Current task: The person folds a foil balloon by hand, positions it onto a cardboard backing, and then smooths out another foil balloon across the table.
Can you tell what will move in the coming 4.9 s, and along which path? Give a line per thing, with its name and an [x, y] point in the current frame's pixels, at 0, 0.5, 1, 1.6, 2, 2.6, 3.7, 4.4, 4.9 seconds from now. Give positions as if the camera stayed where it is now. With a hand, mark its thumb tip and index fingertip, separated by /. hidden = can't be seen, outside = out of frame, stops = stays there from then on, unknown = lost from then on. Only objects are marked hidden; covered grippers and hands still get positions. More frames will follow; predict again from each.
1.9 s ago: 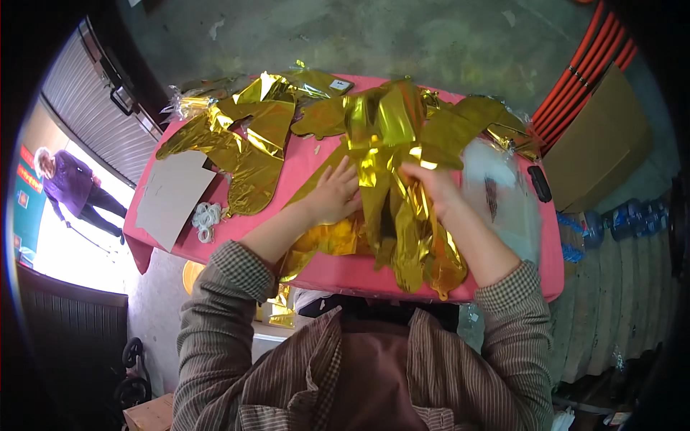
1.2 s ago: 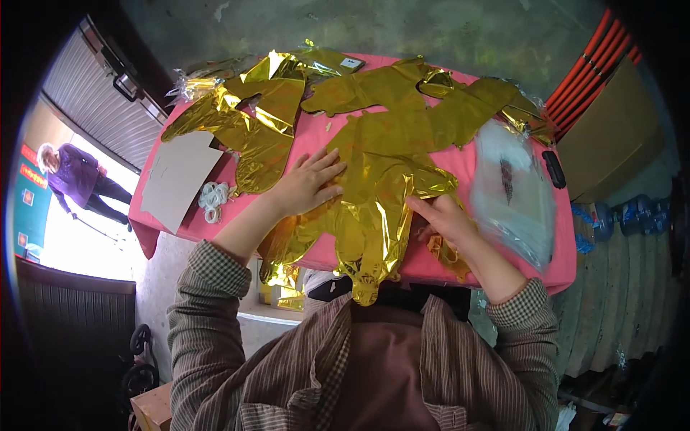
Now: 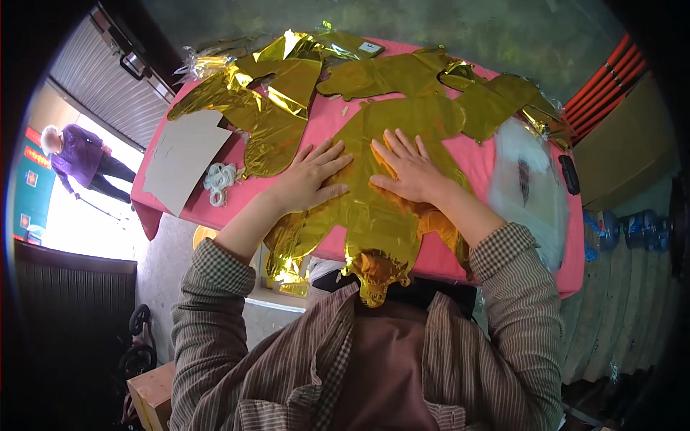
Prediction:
gold foil balloon: [379, 189] [380, 187] [380, 184] [384, 181] [391, 181] stops
gold foil balloon: [492, 103] [492, 103] [492, 103] [492, 103] [492, 103] [494, 99] [490, 100] [489, 106] [592, 71]

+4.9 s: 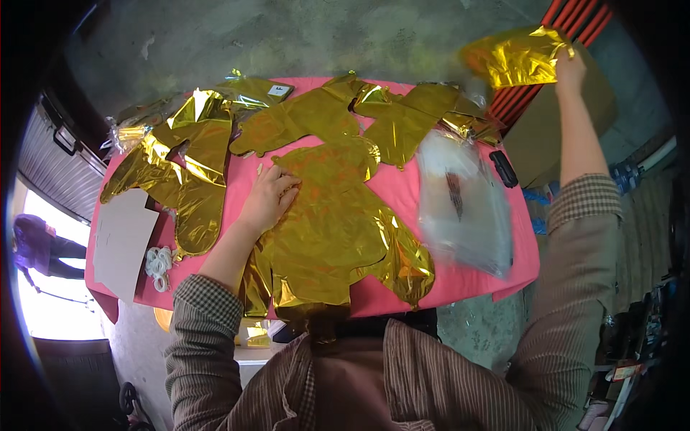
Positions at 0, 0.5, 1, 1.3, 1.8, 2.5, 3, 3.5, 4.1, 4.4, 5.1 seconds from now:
gold foil balloon: [517, 58] [478, 45] [319, 220] [321, 237] [321, 248] [310, 258] [311, 254] [308, 253] [312, 250] [311, 249] [303, 254]
left hand: [295, 190]/[299, 181] [298, 189]/[301, 179] [295, 195]/[296, 182] [293, 200]/[296, 182] [280, 209]/[283, 190] [274, 213]/[279, 188] [274, 214]/[280, 190] [274, 213]/[280, 193] [275, 215]/[278, 195] [275, 213]/[279, 195] [266, 219]/[267, 200]
right hand: [566, 47]/[565, 46] outside [350, 262]/[332, 253] [349, 297]/[334, 288] [353, 315]/[336, 306] [350, 338]/[331, 324] [319, 267]/[320, 218] [313, 267]/[314, 220] [360, 246]/[356, 231] [357, 247]/[354, 234] [336, 255]/[333, 225]

